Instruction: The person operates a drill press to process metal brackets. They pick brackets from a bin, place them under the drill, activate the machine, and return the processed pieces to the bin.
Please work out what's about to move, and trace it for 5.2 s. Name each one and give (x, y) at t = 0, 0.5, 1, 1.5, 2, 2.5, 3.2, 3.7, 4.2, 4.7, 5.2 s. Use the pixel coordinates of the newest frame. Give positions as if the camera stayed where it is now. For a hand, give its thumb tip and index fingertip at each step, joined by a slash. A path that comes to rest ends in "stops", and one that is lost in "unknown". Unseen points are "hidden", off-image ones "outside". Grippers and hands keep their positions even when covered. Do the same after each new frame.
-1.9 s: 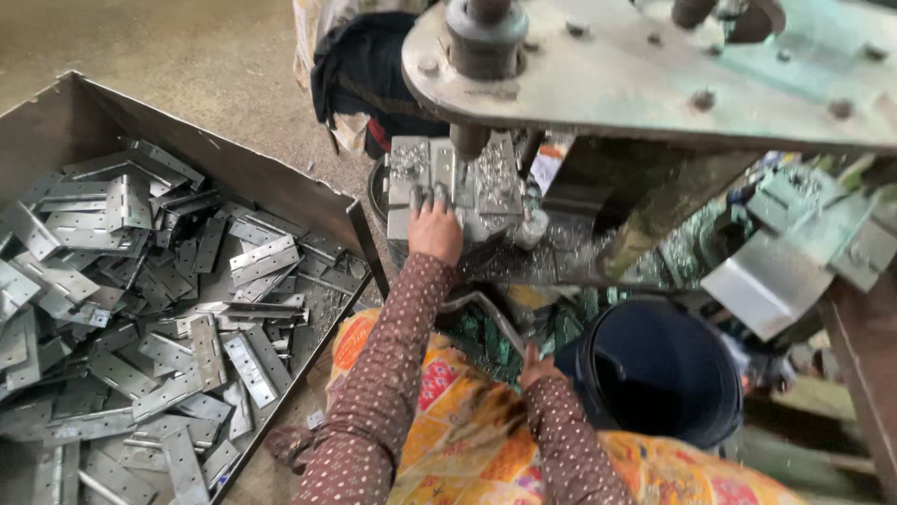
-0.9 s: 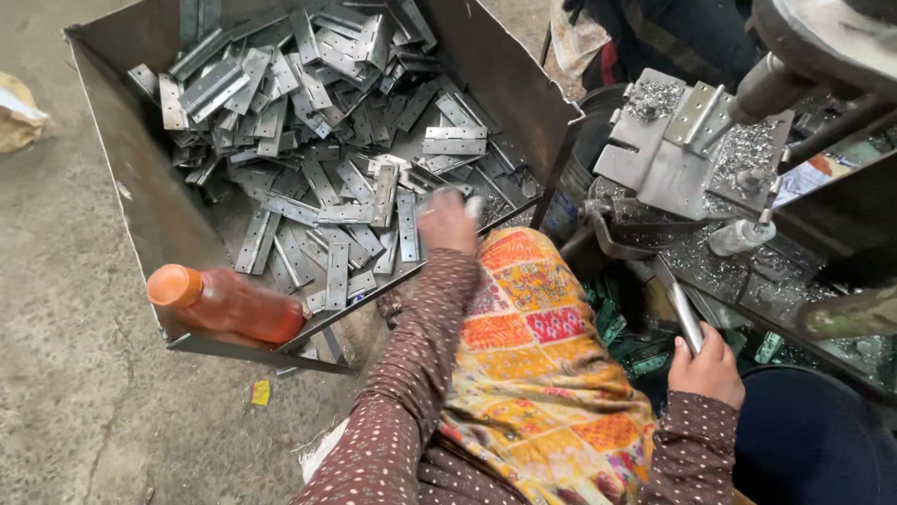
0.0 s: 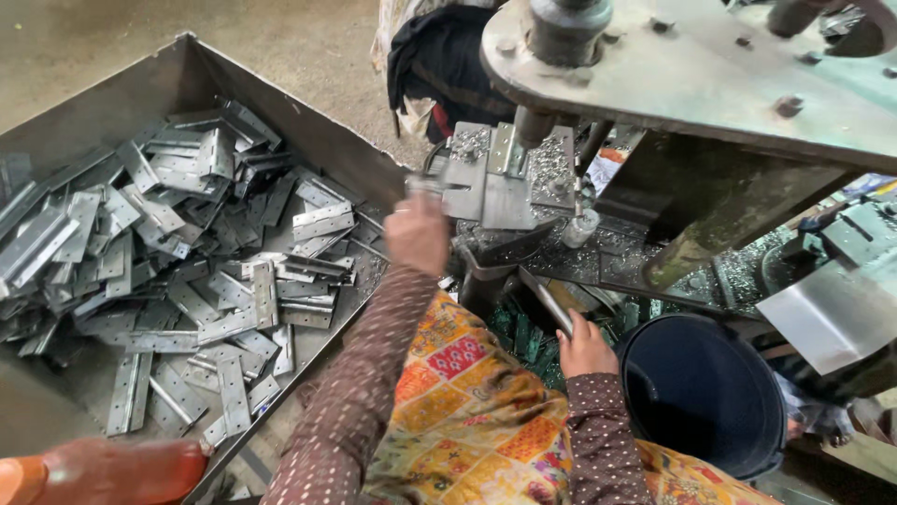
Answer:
perforated metal hinge bracket: (507, 151) (507, 151) (501, 126) hidden hidden hidden hidden hidden hidden hidden hidden
perforated metal hinge bracket: (425, 188) (496, 198) (501, 175) (495, 172) (491, 171) (495, 161) (499, 150) (495, 163) (527, 200) (484, 204) (495, 192)
left hand: (433, 218)/(429, 205) (501, 229)/(494, 212) (497, 210)/(490, 205) (495, 202)/(489, 193) (492, 206)/(487, 203) (497, 204)/(494, 206) (501, 189)/(492, 188) (499, 218)/(495, 221) (509, 212)/(501, 204) (484, 236)/(477, 202) (492, 233)/(490, 226)
right hand: (561, 331)/(573, 309) (553, 331)/(566, 308) (554, 332)/(566, 310) (554, 342)/(568, 328) (556, 335)/(573, 325) (556, 334)/(576, 323) (546, 352)/(568, 337) (556, 331)/(576, 319) (556, 325)/(569, 312) stops

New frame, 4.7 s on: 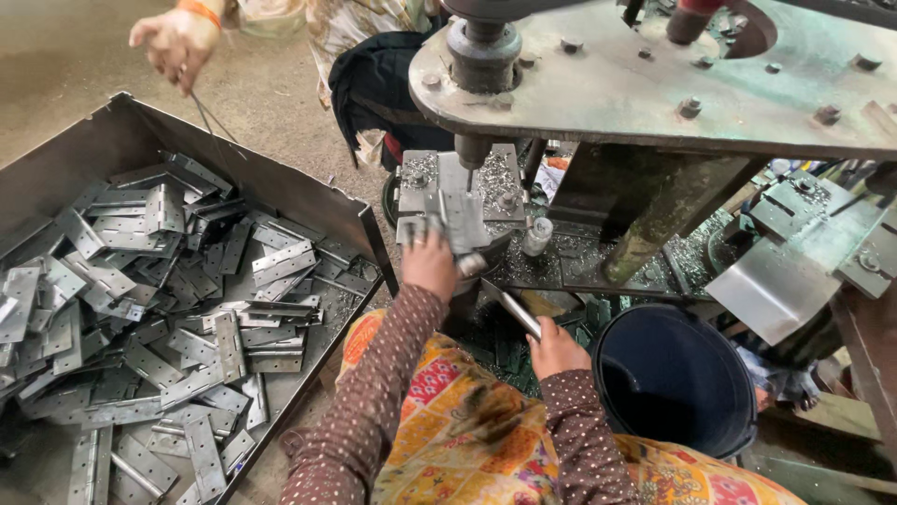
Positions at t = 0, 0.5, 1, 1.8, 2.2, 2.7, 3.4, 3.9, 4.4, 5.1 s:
metal drill press lever handle: (514, 310) (516, 308) (507, 326) (513, 316) (517, 311) (520, 307) (523, 310) (530, 313) (530, 320) (518, 311)
perforated metal hinge bracket: (446, 224) (455, 212) (447, 208) (453, 177) (453, 173) stops
perforated metal hinge bracket: (228, 345) (228, 345) (228, 345) (228, 345) (228, 345) (228, 345) (228, 345) (225, 347) (324, 234) (459, 212)
left hand: (452, 255)/(440, 223) (458, 252)/(456, 245) (447, 244)/(446, 246) (456, 209)/(456, 211) (454, 212)/(452, 213) (459, 201)/(455, 204) (364, 270)/(358, 259) (243, 348)/(233, 338) (326, 262)/(323, 249) (470, 246)/(459, 238)
right hand: (531, 336)/(542, 319) (533, 335)/(545, 317) (529, 369)/(542, 357) (545, 333)/(546, 358) (537, 360)/(555, 341) (532, 354)/(555, 332) (539, 349)/(554, 331) (541, 341)/(553, 321) stops

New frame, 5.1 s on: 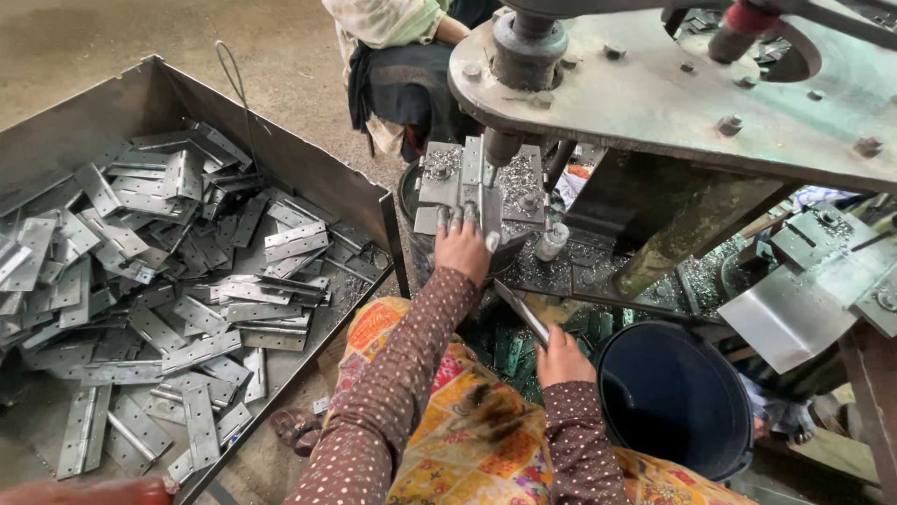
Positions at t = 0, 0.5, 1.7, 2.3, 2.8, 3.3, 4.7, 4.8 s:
metal drill press lever handle: (524, 313) (519, 324) (519, 317) (517, 313) (512, 332) (519, 312) stops
perforated metal hinge bracket: (476, 208) (476, 195) (472, 172) (468, 165) (466, 171) (489, 244) (463, 199) (465, 205)
left hand: (483, 244)/(472, 234) (475, 236)/(471, 233) (473, 212)/(471, 208) (467, 199)/(463, 201) (467, 201)/(463, 202) (476, 270)/(475, 259) (473, 236)/(461, 227) (473, 239)/(460, 231)
right hand: (539, 347)/(553, 328) (538, 359)/(555, 363) (532, 367)/(554, 346) (529, 360)/(553, 342) (520, 386)/(543, 362) (530, 348)/(550, 340) (521, 371)/(544, 352) (528, 362)/(549, 348)

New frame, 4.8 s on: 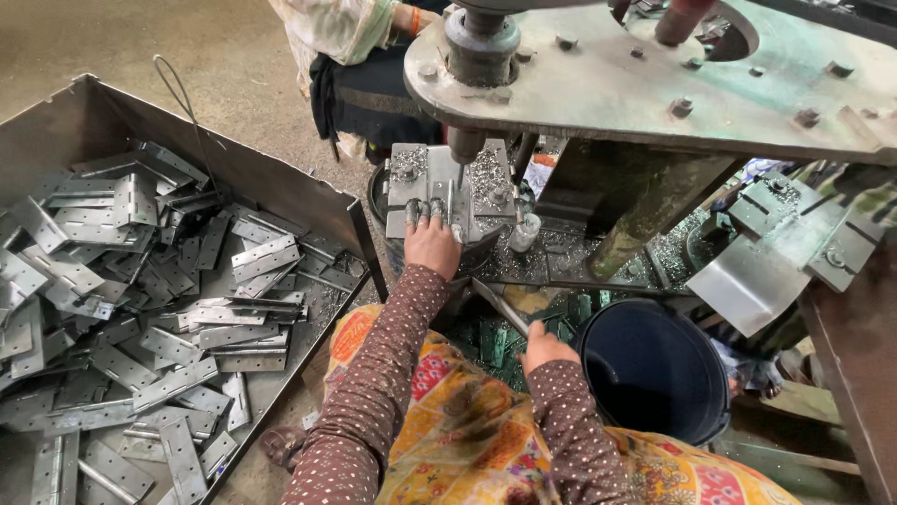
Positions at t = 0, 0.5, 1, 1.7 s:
perforated metal hinge bracket: (444, 202) (444, 194) (438, 187) (442, 172)
left hand: (456, 236)/(442, 229) (448, 225)/(443, 221) (446, 234)/(439, 230) (450, 214)/(443, 212)
right hand: (523, 354)/(542, 338) (525, 361)/(536, 338) (515, 374)/(528, 348) (523, 357)/(540, 338)

